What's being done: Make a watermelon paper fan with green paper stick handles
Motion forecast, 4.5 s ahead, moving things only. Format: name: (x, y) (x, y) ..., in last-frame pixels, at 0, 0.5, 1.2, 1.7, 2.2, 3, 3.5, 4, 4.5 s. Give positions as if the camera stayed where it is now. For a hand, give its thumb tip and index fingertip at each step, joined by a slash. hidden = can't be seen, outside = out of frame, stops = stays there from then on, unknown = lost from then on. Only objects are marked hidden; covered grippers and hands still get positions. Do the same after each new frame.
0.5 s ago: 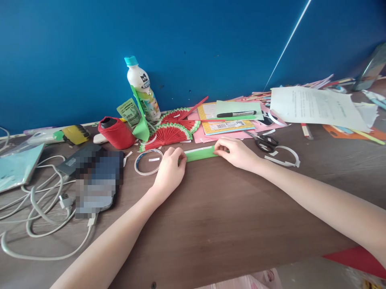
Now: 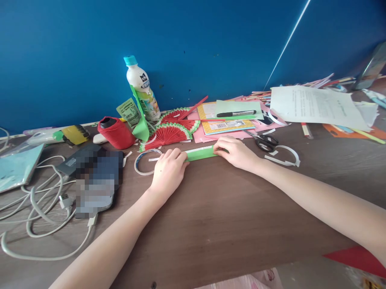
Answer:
left hand: (185, 160)/(185, 163) (182, 157)/(185, 158) (201, 169)/(199, 157) (209, 171)/(205, 156) stops
right hand: (215, 151)/(217, 156) (216, 150)/(217, 152) (219, 149)/(221, 154) (217, 147)/(219, 149) stops

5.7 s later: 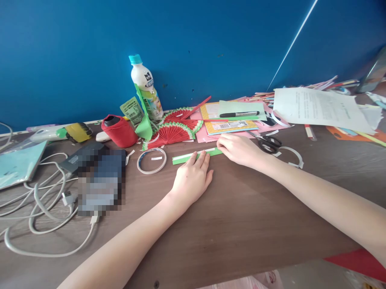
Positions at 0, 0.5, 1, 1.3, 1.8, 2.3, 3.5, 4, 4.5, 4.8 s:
short white tape backing scrap: hidden (227, 142) (237, 132) hidden hidden hidden hidden hidden hidden hidden
right hand: (221, 146)/(222, 151) (231, 138)/(231, 143) (237, 131)/(233, 134) (225, 139)/(218, 142) (215, 146)/(216, 152) stops

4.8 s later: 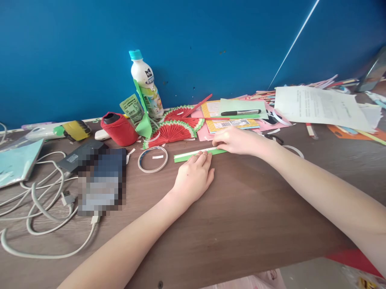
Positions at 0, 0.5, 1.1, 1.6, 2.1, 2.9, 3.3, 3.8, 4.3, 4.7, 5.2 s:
long white tape backing strip: (195, 152) (195, 152) (196, 152) (199, 151) (206, 125) hidden hidden hidden hidden hidden hidden
left hand: (212, 169)/(210, 155) (212, 169)/(210, 155) (211, 169)/(210, 155) (211, 169)/(210, 155) (212, 169)/(211, 156) (202, 161)/(207, 156) (188, 160)/(187, 159) (185, 156)/(185, 158) (186, 159)/(186, 161) (183, 152)/(184, 157) (183, 154)/(187, 160)
right hand: (219, 144)/(218, 150) (218, 145)/(220, 151) (218, 145)/(219, 151) (216, 139)/(215, 145) (227, 114)/(221, 120) (221, 155)/(221, 154) (223, 152)/(222, 154) (221, 145)/(222, 150) (221, 150)/(221, 150) (219, 143)/(223, 147) (220, 143)/(220, 144)

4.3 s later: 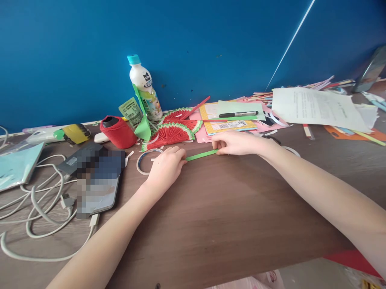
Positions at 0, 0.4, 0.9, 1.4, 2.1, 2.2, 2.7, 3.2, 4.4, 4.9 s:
double-sided tape roll: (149, 161) (149, 161) (149, 161) (149, 161) (151, 161) (151, 161) (161, 157) (194, 157) (188, 152) (187, 151)
left hand: (184, 161)/(183, 163) (180, 154)/(182, 159) (181, 157)/(185, 162) (184, 157)/(184, 158) (161, 150)/(167, 151) (159, 154)/(157, 159) (172, 151)/(168, 158) (198, 142)/(200, 153) (195, 148)/(195, 151) (195, 152)/(197, 159)
right hand: (219, 152)/(218, 151) (217, 145)/(220, 149) (217, 145)/(217, 146) (208, 151)/(209, 150) (215, 148)/(220, 145) (218, 148)/(222, 145) (219, 149)/(223, 149) (200, 148)/(189, 146) (201, 149)/(195, 151) (206, 136)/(211, 136)

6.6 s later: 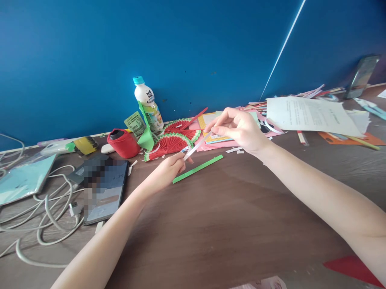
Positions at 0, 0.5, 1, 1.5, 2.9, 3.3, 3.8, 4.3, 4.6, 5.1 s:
double-sided tape roll: (185, 157) (180, 153) (156, 149) (145, 175) (141, 178) stops
pleated watermelon paper fan: (169, 145) (169, 145) (169, 145) (169, 145) (164, 147) (178, 146) (175, 141) (172, 144) (166, 146) (171, 151)
length of white double-sided tape: (198, 142) (202, 150) (208, 172) hidden (174, 122) hidden hidden hidden (188, 120) (188, 151)
left hand: (184, 163)/(193, 164) (179, 158)/(184, 165) (157, 153)/(161, 159) (154, 161)/(150, 165) (157, 157)/(159, 148) (165, 144)/(165, 143) (164, 137)/(165, 141) (173, 140)/(181, 131) (169, 141)/(178, 150) (178, 147)/(178, 154)
right hand: (212, 130)/(218, 130) (212, 144)/(218, 141) (217, 164)/(221, 160) (213, 133)/(203, 119) (178, 144)/(177, 150) (182, 132)/(184, 135) (179, 126)/(178, 127) (170, 127)/(176, 122) (191, 117)/(188, 106) (192, 125)/(180, 115)

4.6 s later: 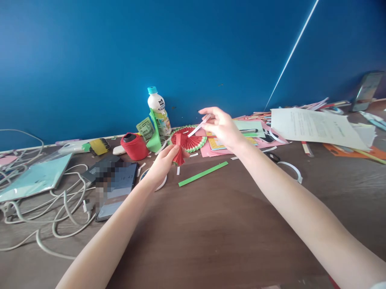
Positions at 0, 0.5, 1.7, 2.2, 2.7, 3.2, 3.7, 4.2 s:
pleated watermelon paper fan: (179, 150) (185, 155) (191, 161) (191, 161) (192, 161) (190, 161) stops
length of white double-sided tape: (198, 127) (199, 156) (194, 150) (194, 153) (195, 152) (192, 153) stops
left hand: (180, 145)/(187, 154) (188, 152)/(187, 158) (195, 157)/(200, 158) (195, 158)/(200, 158) (196, 157)/(198, 159) (195, 155)/(200, 158) (194, 157)/(198, 163) (194, 154)/(196, 160)
right hand: (201, 125)/(198, 115) (204, 133)/(193, 123) (199, 140)/(191, 128) (197, 141)/(191, 131) (196, 142)/(190, 133) (193, 143)/(188, 134) (193, 147)/(193, 134) (194, 143)/(195, 136)

